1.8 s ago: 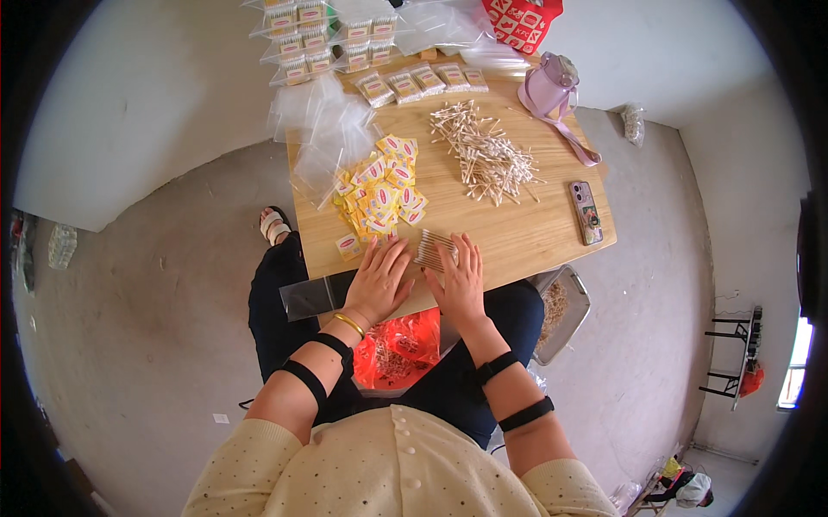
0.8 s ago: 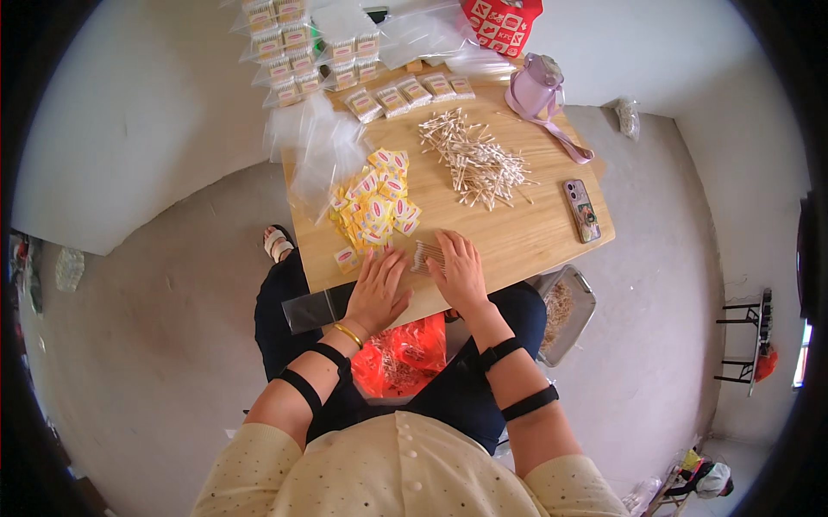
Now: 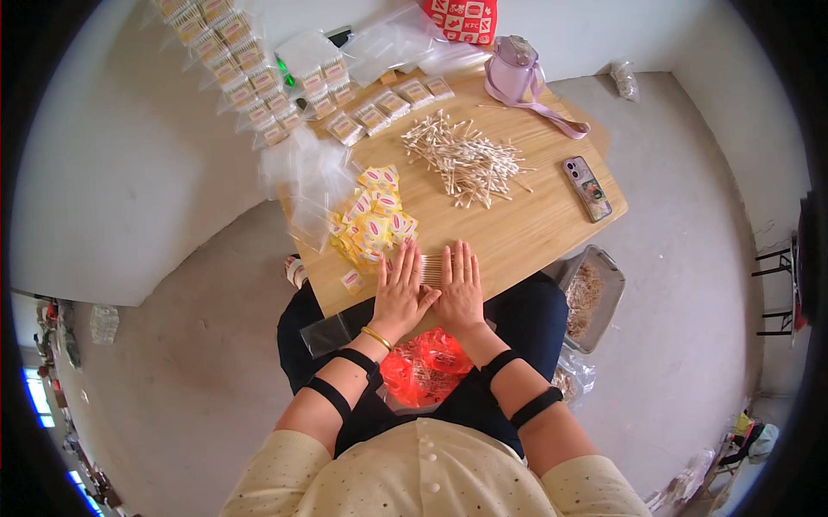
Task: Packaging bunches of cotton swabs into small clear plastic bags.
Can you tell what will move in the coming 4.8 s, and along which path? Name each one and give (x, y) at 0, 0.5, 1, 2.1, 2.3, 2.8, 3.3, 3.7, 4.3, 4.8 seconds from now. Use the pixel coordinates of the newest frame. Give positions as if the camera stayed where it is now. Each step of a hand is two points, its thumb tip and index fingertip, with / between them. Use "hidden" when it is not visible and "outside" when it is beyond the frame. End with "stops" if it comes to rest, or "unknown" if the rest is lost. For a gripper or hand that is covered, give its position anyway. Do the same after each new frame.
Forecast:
bunch of cotton swabs: (433, 270) hidden hidden (392, 302) (374, 310) (364, 315) (354, 321) (347, 325) (338, 326) (335, 332)
yellow paper label: (352, 280) (349, 277) (346, 302) hidden hidden hidden (346, 327) (343, 327) (333, 329) (332, 333)
small clear plastic bag: (325, 336) (325, 336) (325, 336) hidden hidden hidden (341, 327) (338, 328) (330, 330) (327, 335)
left hand: (440, 292)/(416, 249) (350, 279)/(309, 260) (341, 300)/(341, 298) (350, 318)/(339, 322) (350, 318)/(340, 320) (345, 320)/(336, 319) (341, 322)/(338, 323) (345, 322)/(341, 324) (315, 316)/(304, 312) (417, 331)/(403, 294)

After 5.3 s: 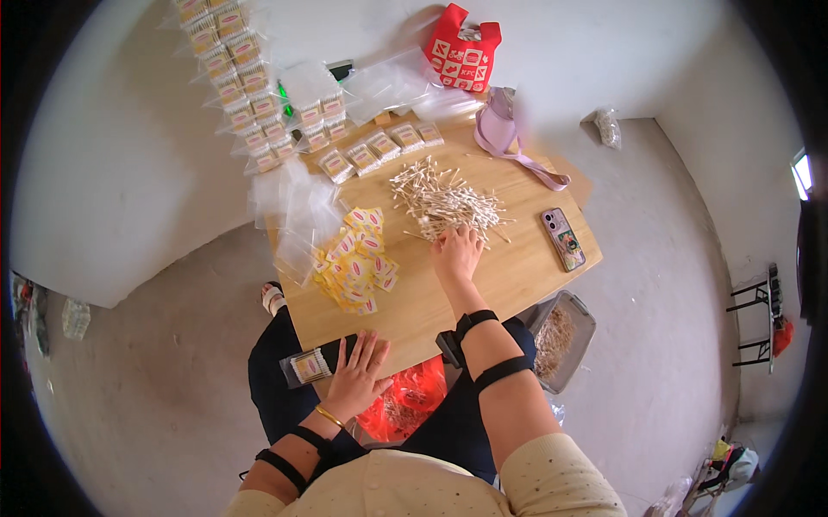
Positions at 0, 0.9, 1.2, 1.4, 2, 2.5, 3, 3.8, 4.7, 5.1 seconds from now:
left hand: (392, 382)/(387, 343) (439, 320)/(436, 279) (430, 337)/(421, 297) (427, 340)/(417, 302) (426, 334)/(420, 293) (423, 334)/(421, 294) (424, 335)/(422, 298) (432, 329)/(430, 292) unknown
right hand: (438, 242)/(444, 240) (440, 257)/(440, 249) (429, 246)/(427, 241) (426, 254)/(428, 252) (452, 279)/(455, 277) (435, 293)/(440, 289) (467, 284)/(474, 282) (442, 256)/(446, 255) (447, 277)/(445, 271) (464, 280)/(466, 273)

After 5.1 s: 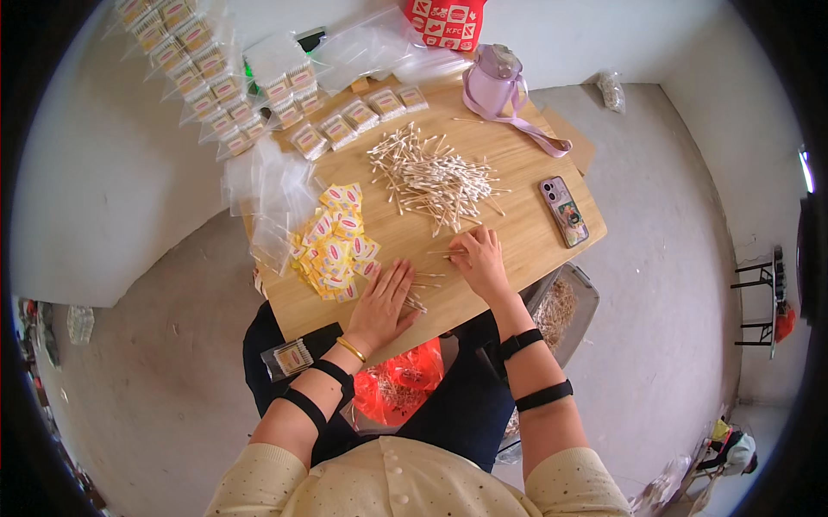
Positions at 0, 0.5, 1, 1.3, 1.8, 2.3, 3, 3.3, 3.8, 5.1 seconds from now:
bunch of cotton swabs: (417, 295) (417, 292) (419, 293) (412, 281) (439, 270) (431, 282) (417, 301) (420, 290) (419, 292) (402, 289)
left hand: (419, 313)/(409, 268) (416, 312)/(412, 270) (421, 313)/(417, 271) (407, 307)/(398, 264) (441, 295)/(428, 251) (429, 293)/(430, 260) (422, 330)/(406, 287) (425, 313)/(404, 270) (420, 312)/(404, 267) (413, 322)/(388, 287)
right hand: (454, 257)/(455, 250) (432, 234)/(434, 229) (434, 246)/(436, 244) (440, 271)/(437, 259) (445, 279)/(454, 250) (423, 295)/(437, 257) (438, 294)/(442, 265) (437, 294)/(440, 268) (437, 298)/(442, 267) (412, 282)/(416, 253)

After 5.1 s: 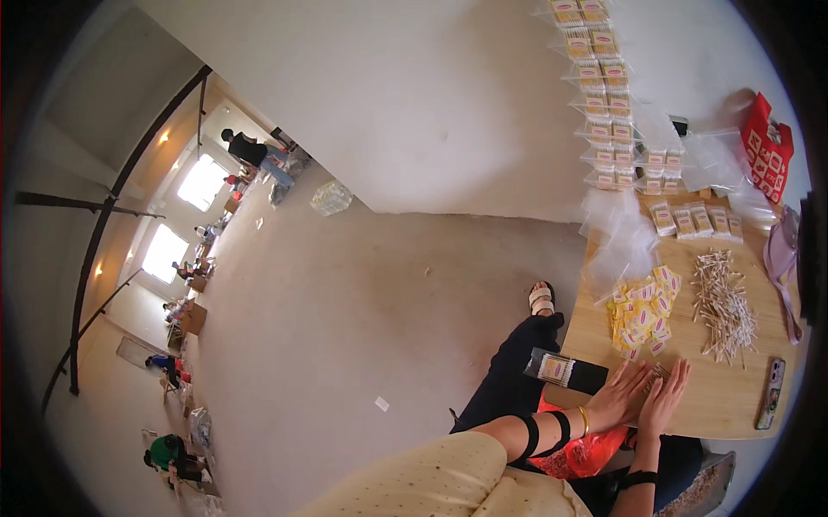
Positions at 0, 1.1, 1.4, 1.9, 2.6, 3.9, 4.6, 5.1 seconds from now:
bunch of cotton swabs: (655, 380) (662, 397) (658, 397) (655, 397) (651, 385) stops
left hand: (640, 410)/(654, 369) (650, 416)/(671, 374) (645, 410)/(660, 377) (639, 422)/(659, 379) (611, 422)/(635, 382) (606, 416)/(630, 394) (609, 419)/(633, 394) (613, 419)/(634, 393)
right hand: (663, 380)/(680, 360) (689, 387)/(702, 371) (679, 389)/(698, 372) (673, 399)/(679, 395) (648, 409)/(653, 406) (643, 407)/(648, 404) stops

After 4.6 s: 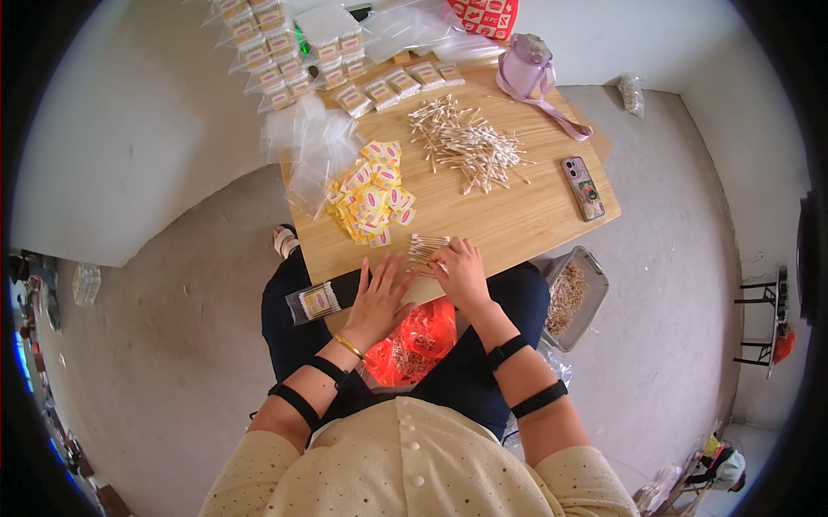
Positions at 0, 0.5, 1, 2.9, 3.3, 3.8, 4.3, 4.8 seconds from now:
small clear plastic bag: (312, 304) (312, 304) (312, 304) (312, 304) (312, 304) (312, 304) (324, 300) (332, 298)
bunch of cotton swabs: (428, 255) (429, 255) (429, 256) (427, 264) (421, 262) (423, 259) (362, 286) (347, 292)
right hand: (431, 267)/(433, 262) (436, 270)/(437, 263) (435, 264)/(435, 256) (435, 284)/(456, 243) (413, 280)/(437, 242) (414, 278)/(438, 239) (363, 302)/(364, 261) (350, 313)/(347, 269)

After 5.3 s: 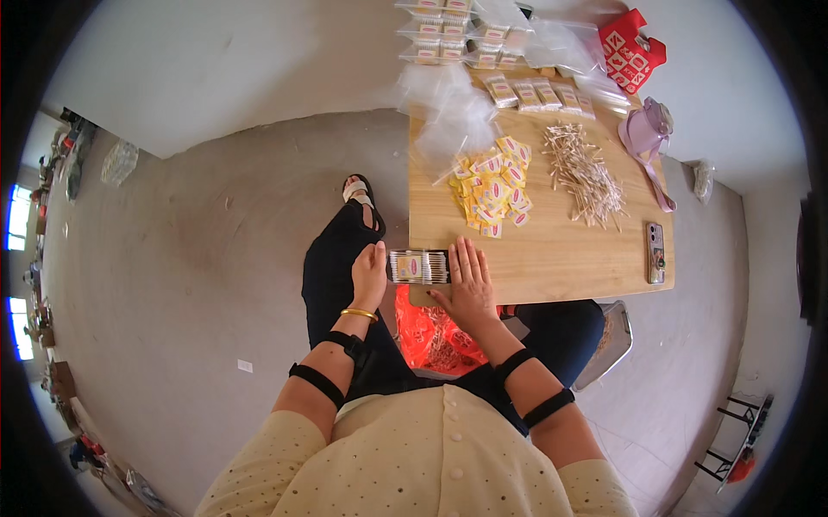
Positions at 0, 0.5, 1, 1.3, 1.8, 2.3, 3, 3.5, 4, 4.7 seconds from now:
bunch of cotton swabs: hidden hidden hidden hidden (547, 237) (547, 245) (536, 254) stops
left hand: (381, 240)/(381, 260) (395, 239)/(390, 252) (416, 243)/(412, 227) (454, 270)/(450, 249) (490, 281)/(492, 260) (531, 270)/(546, 235) (517, 276)/(533, 242) (527, 268)/(540, 237) stops

